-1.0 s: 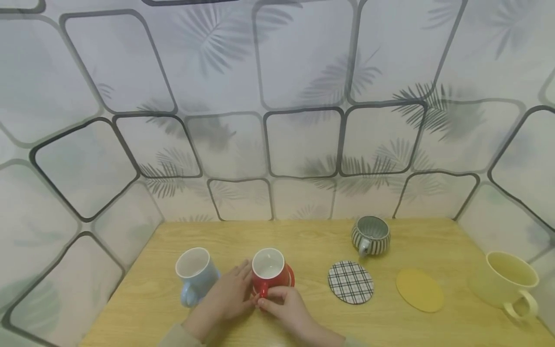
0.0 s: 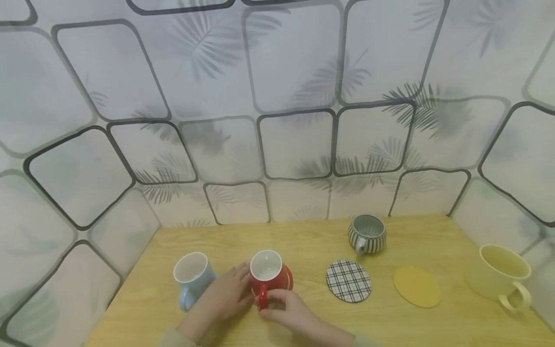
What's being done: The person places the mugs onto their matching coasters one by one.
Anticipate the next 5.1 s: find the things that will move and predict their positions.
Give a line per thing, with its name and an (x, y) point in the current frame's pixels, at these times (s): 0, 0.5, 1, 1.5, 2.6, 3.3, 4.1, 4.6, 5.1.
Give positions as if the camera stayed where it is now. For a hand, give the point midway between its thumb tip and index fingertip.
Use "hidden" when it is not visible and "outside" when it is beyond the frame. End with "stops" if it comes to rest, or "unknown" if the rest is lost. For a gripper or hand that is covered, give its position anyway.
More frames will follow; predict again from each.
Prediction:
left hand: (256, 281) (252, 280) (246, 273) (242, 263) (269, 268) (286, 274) (301, 286) (309, 291) unknown
right hand: (258, 305) (265, 302) (273, 299) (286, 285) (312, 260) (329, 251) (342, 249) (349, 249) (354, 249)

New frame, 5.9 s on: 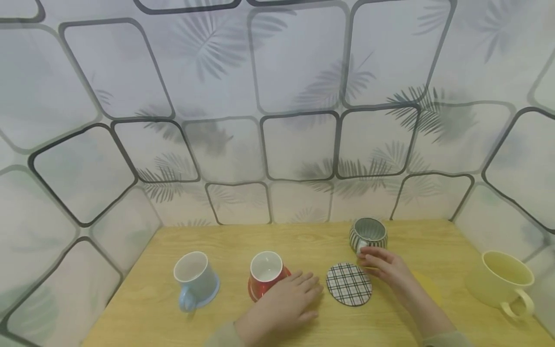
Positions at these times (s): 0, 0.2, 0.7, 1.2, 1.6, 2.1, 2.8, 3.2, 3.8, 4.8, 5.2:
left hand: (321, 301) (323, 298) (327, 294) (330, 291) unknown

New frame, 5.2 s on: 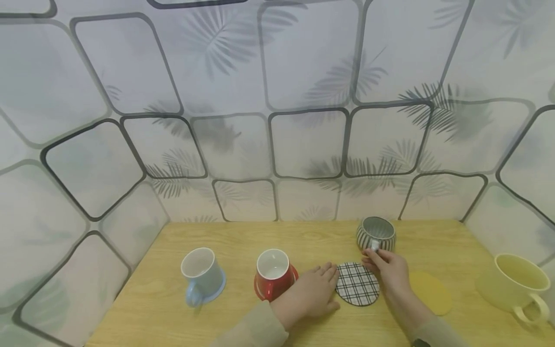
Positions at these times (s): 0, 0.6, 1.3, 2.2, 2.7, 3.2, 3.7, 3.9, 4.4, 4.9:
black and white striped mug: (376, 236) (371, 235) (366, 241) (366, 252) (367, 261) (363, 267) (361, 271) stops
right hand: (364, 249) (368, 252) (369, 259) (372, 271) (374, 280) (371, 290) (365, 300) (360, 303) stops

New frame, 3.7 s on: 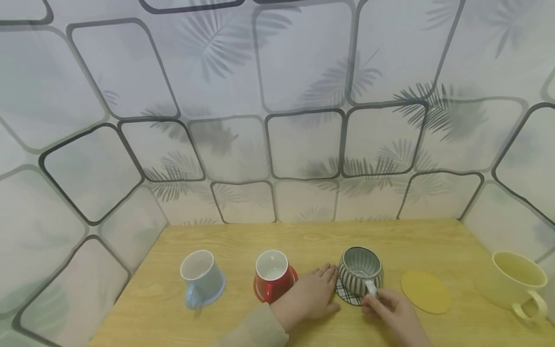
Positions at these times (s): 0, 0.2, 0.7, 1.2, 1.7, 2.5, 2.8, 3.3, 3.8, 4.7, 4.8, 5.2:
right hand: (364, 299) (360, 303) (359, 303) (361, 303) (361, 302) (361, 303) (362, 302) (363, 303) (373, 303) (382, 300) (384, 299) (389, 295)

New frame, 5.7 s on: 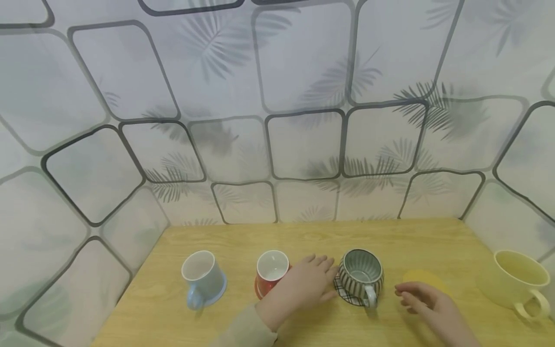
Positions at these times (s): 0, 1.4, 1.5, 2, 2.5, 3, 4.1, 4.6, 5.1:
left hand: (338, 280) (370, 296) (372, 299) (379, 301) (389, 303) (403, 315) (418, 328) (428, 337) unknown
right hand: (399, 290) (430, 280) (432, 280) (439, 278) (446, 276) (456, 274) (480, 278) (489, 276) unknown

